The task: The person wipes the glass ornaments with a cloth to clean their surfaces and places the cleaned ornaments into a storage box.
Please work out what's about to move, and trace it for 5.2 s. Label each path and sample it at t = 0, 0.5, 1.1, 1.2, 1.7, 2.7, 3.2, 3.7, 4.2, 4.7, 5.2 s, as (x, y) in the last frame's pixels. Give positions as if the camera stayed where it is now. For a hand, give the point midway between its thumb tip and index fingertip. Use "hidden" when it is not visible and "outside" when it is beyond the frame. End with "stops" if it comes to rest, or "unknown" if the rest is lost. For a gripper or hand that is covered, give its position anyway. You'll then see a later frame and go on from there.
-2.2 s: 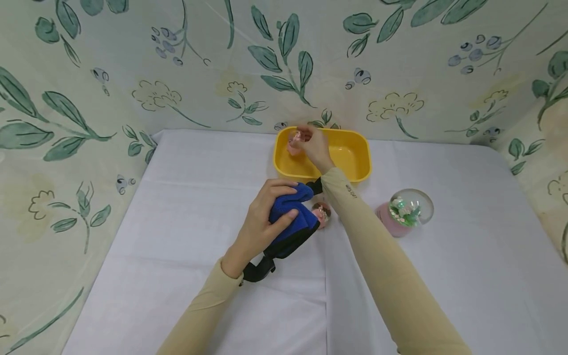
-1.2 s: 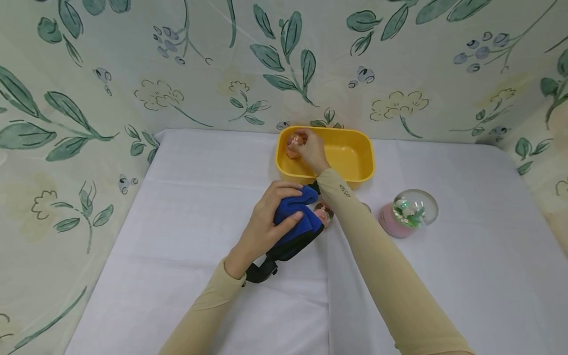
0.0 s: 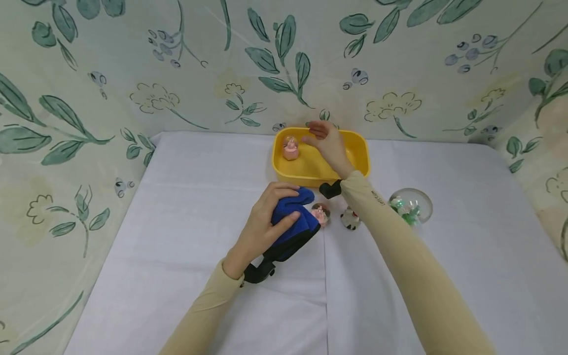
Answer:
small snow globe with faceted pink base: (320, 216) (320, 216) (320, 216) (320, 216) (320, 216) (320, 216) (320, 216) (320, 216) (320, 216) (325, 211) (338, 202)
right hand: (311, 130) (324, 127) (336, 136) (339, 137) (343, 152) (334, 188) (329, 203) (323, 214) (322, 218) (328, 214) (341, 203)

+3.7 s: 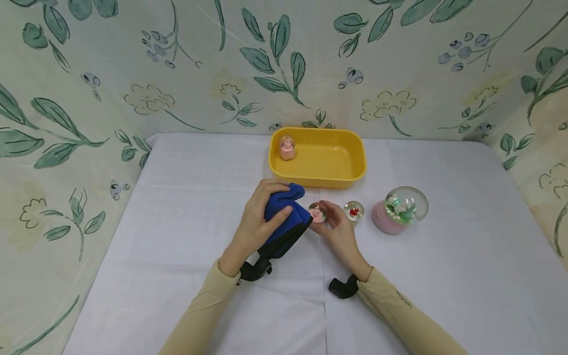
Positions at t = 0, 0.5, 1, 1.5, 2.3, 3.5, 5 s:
blue and black cleaning cloth: (286, 219) (287, 218) (287, 219) (289, 220) (290, 219) (304, 222) (302, 224)
small snow globe with faceted pink base: (317, 215) (317, 215) (321, 210) (334, 201) (336, 199) (322, 208) (322, 216)
left hand: (295, 199) (295, 199) (295, 199) (297, 199) (299, 199) (314, 205) (311, 212)
right hand: (320, 213) (319, 217) (325, 213) (338, 202) (341, 199) (332, 211) (334, 219)

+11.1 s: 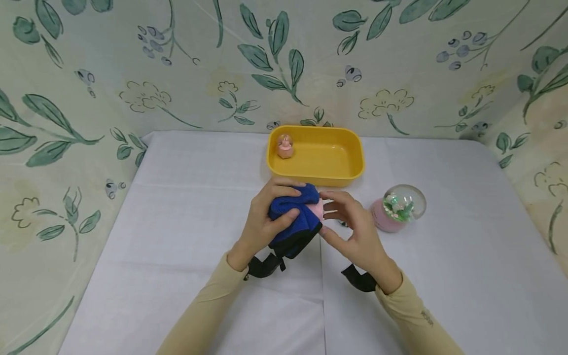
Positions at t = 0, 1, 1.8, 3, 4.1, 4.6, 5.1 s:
blue and black cleaning cloth: (294, 219) (295, 217) (291, 212) (294, 213) (295, 214) (304, 219) (305, 221)
small snow globe with faceted pink base: (314, 209) (320, 212) (327, 208) (327, 207) (322, 211) (326, 210) (327, 212)
left hand: (303, 204) (302, 203) (298, 196) (304, 202) (306, 202) (317, 209) (319, 212)
right hand: (324, 210) (325, 218) (335, 211) (337, 207) (328, 215) (337, 212) (335, 209)

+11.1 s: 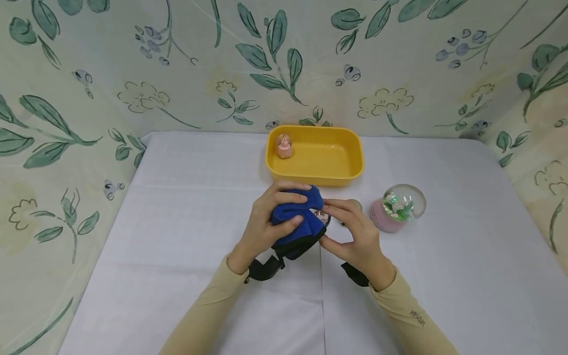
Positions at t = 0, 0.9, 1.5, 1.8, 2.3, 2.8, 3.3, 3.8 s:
blue and black cleaning cloth: (298, 221) (296, 219) (301, 222) (300, 221) (287, 215) (283, 216) stops
small snow globe with faceted pink base: (320, 215) (318, 210) (326, 217) (324, 216) (325, 215) (328, 209) (329, 200) (326, 190)
left hand: (308, 209) (306, 205) (313, 215) (310, 211) (295, 202) stops
right hand: (327, 221) (323, 212) (326, 212) (328, 212) (334, 210) (343, 202) (346, 188) (336, 179)

